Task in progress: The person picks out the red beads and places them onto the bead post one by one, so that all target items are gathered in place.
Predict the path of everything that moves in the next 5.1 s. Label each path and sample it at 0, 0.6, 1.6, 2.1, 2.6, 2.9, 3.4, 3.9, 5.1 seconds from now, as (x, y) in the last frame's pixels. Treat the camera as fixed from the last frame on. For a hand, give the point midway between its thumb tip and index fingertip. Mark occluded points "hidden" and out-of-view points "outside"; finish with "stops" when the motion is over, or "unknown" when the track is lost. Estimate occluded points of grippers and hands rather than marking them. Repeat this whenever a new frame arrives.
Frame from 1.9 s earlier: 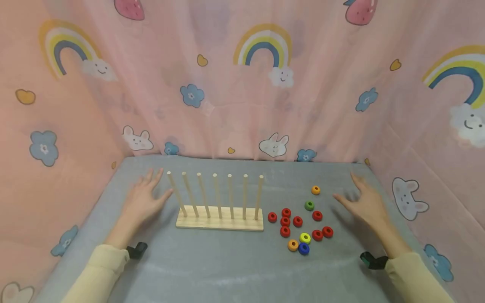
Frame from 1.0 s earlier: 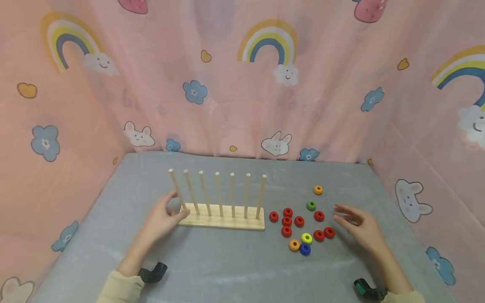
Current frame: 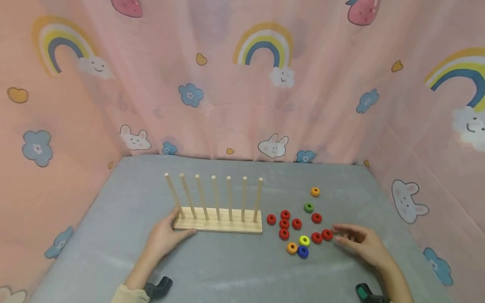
red wooden bead: (327, 235) (327, 235) (328, 234) (328, 234) (329, 232) (330, 229) (328, 223) (326, 213) (307, 198)
right hand: (338, 229) (334, 234) (332, 233) (332, 232) (334, 230) (334, 227) (331, 221) (329, 212) (312, 198)

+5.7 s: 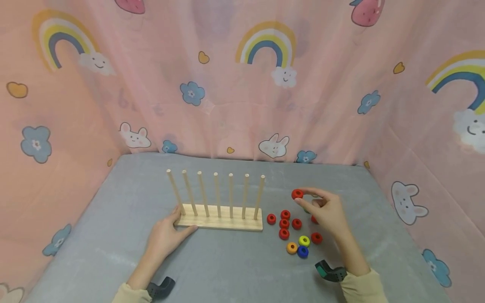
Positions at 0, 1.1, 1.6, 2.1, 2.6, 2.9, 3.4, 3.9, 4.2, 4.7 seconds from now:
red wooden bead: (297, 194) (282, 185) (275, 178) (270, 174) (262, 176) (262, 178) (261, 181) (262, 181) (262, 181) (255, 218)
right hand: (303, 194) (289, 186) (281, 180) (276, 176) (270, 177) (268, 179) stops

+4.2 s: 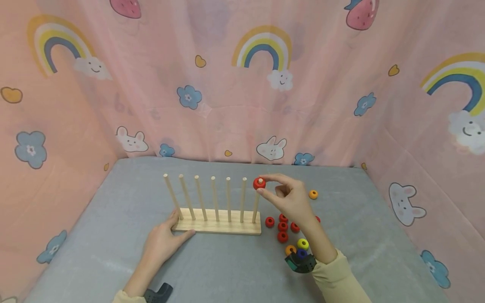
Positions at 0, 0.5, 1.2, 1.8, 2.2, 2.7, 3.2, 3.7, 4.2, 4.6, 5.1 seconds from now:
red wooden bead: (260, 183) (254, 221) stops
right hand: (265, 184) (266, 184) (283, 188) (311, 195) (325, 204) (331, 211) (328, 215) (322, 221) stops

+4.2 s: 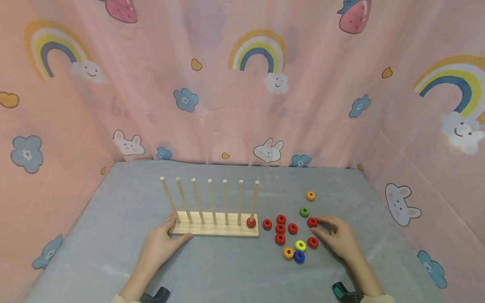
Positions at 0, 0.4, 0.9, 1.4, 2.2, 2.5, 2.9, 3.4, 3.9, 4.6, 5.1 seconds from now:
red wooden bead: (312, 222) (312, 222) (311, 222) (315, 222) (317, 222) (317, 222) (316, 221) (315, 219) (314, 214) (306, 205) (301, 201)
right hand: (319, 223) (319, 222) (317, 222) (321, 222) (322, 221) (323, 221) (322, 220) (320, 217) (319, 214) (312, 206) (306, 202)

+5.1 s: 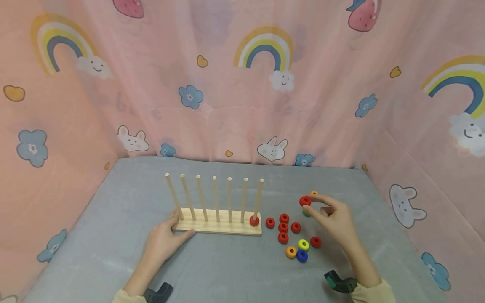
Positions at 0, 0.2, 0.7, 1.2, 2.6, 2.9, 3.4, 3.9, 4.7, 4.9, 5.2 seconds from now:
red wooden bead: (305, 201) (303, 200) (297, 197) (290, 191) (271, 179) (273, 178) (266, 180) (264, 178) (261, 181) stops
right hand: (310, 202) (308, 201) (303, 197) (295, 192) (278, 180) (279, 179) (272, 181) (269, 179) (266, 182) stops

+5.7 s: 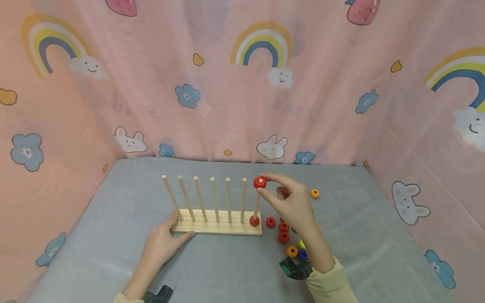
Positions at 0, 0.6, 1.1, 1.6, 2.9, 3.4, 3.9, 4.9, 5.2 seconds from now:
red wooden bead: (260, 183) (260, 182) (261, 182) (255, 217) stops
right hand: (265, 184) (266, 183) (266, 183) (267, 183) (307, 182) (323, 206) (327, 222) (319, 241) (320, 240)

